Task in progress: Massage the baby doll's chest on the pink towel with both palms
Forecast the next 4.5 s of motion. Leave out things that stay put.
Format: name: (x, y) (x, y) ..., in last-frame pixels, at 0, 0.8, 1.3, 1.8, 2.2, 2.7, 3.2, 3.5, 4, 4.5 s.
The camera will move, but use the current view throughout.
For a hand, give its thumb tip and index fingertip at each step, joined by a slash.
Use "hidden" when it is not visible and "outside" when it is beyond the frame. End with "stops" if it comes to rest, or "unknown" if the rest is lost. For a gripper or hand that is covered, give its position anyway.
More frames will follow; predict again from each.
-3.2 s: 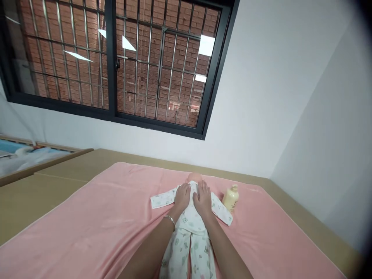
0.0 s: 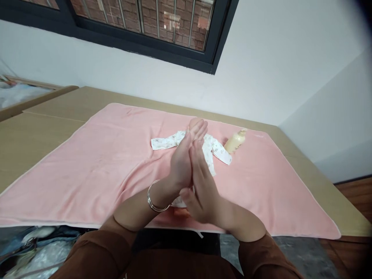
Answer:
left hand: (188, 130)/(203, 118) (171, 129)/(200, 119) unknown
right hand: (181, 188)/(197, 147) (175, 210)/(190, 158) (188, 225)/(217, 168) (212, 173)/(223, 134) (175, 205)/(179, 161) (208, 131)/(209, 115) (193, 138)/(193, 132) (188, 145)/(184, 139) (189, 143)/(186, 135) (192, 141)/(194, 132)

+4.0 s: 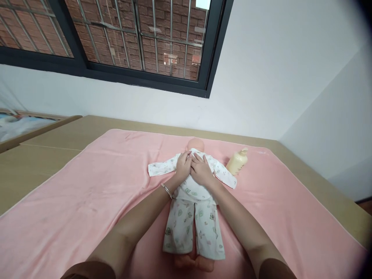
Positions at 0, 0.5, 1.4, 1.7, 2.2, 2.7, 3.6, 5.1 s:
right hand: (190, 167)/(185, 159) (193, 165)/(194, 155) (192, 165)/(194, 156) (194, 161)/(195, 154) (203, 161)/(202, 154) stops

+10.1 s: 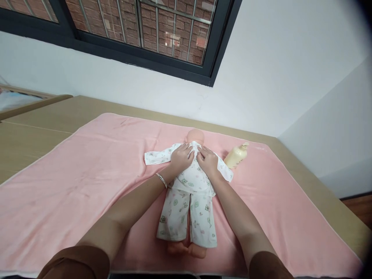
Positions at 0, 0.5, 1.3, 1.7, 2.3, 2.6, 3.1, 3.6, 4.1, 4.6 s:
left hand: (192, 151)/(194, 148) (189, 149)/(190, 147) (188, 149)/(189, 143) (188, 149)/(189, 143) (192, 152)/(191, 144) (212, 177)/(213, 163) (228, 138)/(236, 143) (225, 139)/(231, 143) (207, 143)/(216, 145) unknown
right hand: (199, 153)/(197, 148) (203, 152)/(201, 149) (193, 154)/(192, 145) (195, 152)/(193, 144) (212, 158)/(208, 146) (252, 150)/(251, 137) (245, 151)/(240, 139) (244, 148)/(238, 141) (228, 148)/(227, 144) (180, 187)/(189, 147)

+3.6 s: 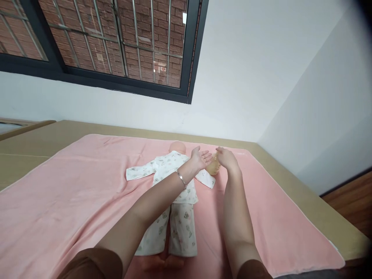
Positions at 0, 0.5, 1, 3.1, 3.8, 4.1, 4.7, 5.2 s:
left hand: (201, 148)/(209, 152) (182, 153)/(191, 154) unknown
right hand: (219, 154)/(215, 149) (203, 155)/(204, 152) (147, 193)/(157, 156) (160, 178)/(167, 152) (144, 197)/(144, 157) (160, 177)/(160, 145) (166, 160)/(166, 144) (173, 164)/(169, 158)

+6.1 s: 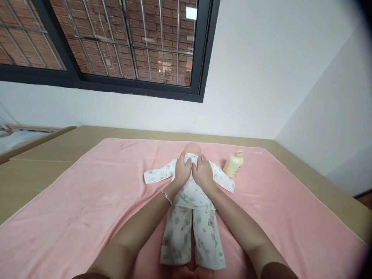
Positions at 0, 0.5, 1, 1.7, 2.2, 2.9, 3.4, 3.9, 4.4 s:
left hand: (188, 158)/(185, 152) (193, 162)/(191, 154) (190, 161)/(188, 154) (187, 159)/(185, 152) (193, 163)/(188, 153) (188, 163)/(189, 158) (190, 164)/(193, 157) stops
right hand: (193, 164)/(197, 156) (192, 163)/(193, 156) (191, 164)/(189, 157) (189, 170)/(185, 160) (191, 166)/(186, 160) (194, 163)/(197, 158) (196, 163)/(194, 157) (197, 164)/(196, 158) (198, 164)/(196, 160)

